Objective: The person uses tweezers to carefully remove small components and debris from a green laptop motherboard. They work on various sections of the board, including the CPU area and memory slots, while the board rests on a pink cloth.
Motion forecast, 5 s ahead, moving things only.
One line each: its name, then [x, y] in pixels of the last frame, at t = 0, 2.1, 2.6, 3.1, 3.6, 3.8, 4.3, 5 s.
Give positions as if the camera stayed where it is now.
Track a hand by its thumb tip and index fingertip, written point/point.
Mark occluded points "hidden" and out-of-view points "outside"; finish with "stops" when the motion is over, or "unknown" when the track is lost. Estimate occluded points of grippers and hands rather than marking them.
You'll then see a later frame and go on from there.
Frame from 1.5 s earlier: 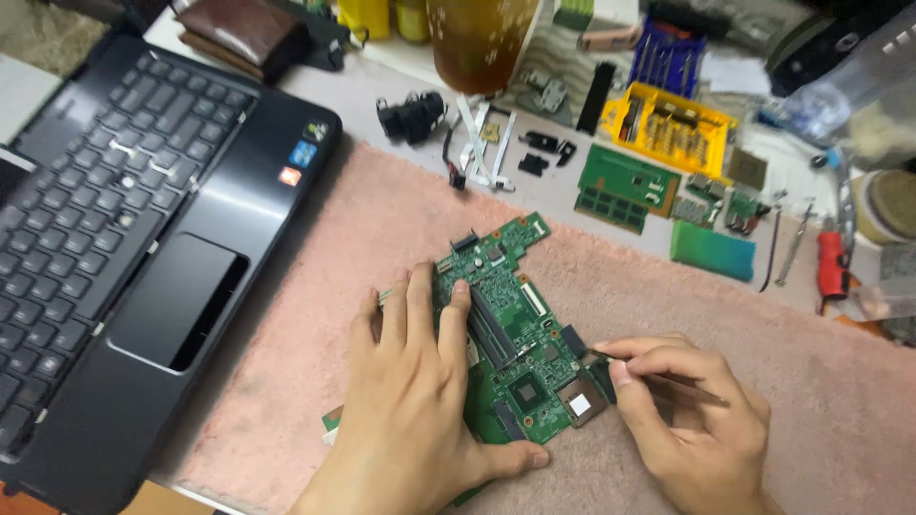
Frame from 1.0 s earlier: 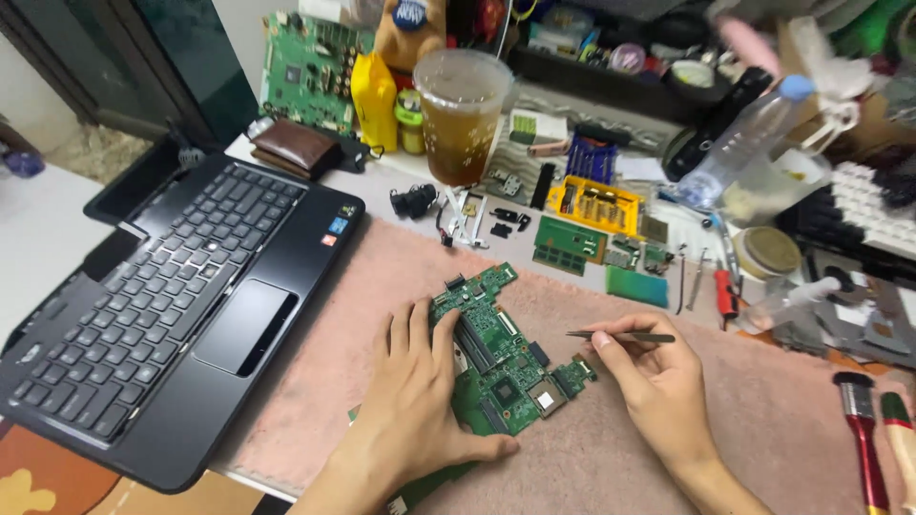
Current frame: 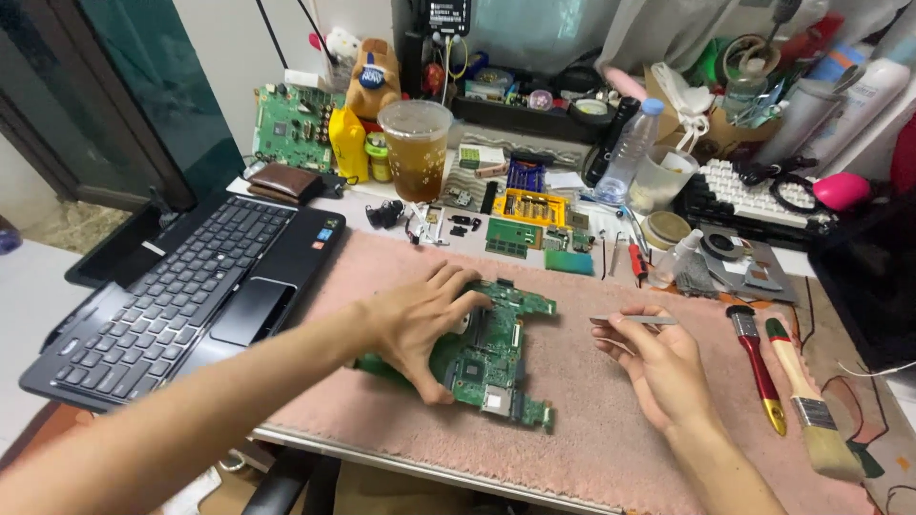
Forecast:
green laptop motherboard: [465, 343] [445, 347] [445, 347] [445, 347] [444, 351] [444, 356] stops
metal tweezers: [633, 319] [544, 305] [545, 308] [548, 314] [536, 318] stops
right hand: [617, 318]/[628, 312] [526, 315]/[526, 308] [527, 318]/[529, 311] [522, 320]/[526, 315] [515, 316]/[513, 314] [514, 319]/[510, 318] stops

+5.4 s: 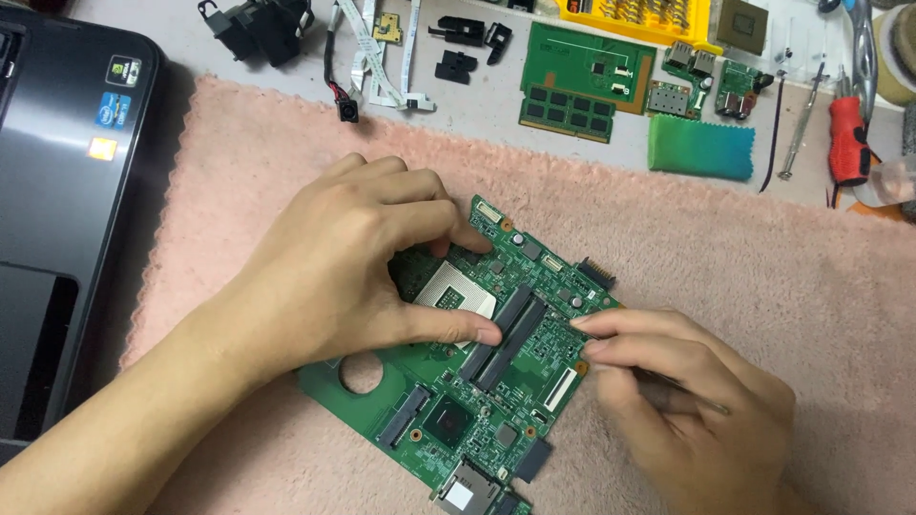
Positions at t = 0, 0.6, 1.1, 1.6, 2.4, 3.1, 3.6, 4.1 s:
metal tweezers: [654, 376] [652, 295] [629, 286] [620, 283] [622, 280] [632, 288] [626, 283] [625, 280]
right hand: [602, 344]/[591, 352] [618, 314]/[649, 288] [614, 306]/[624, 288] [605, 302]/[616, 286] [607, 297]/[615, 283] [614, 305]/[624, 290] [608, 303]/[615, 284] [607, 299]/[613, 282]

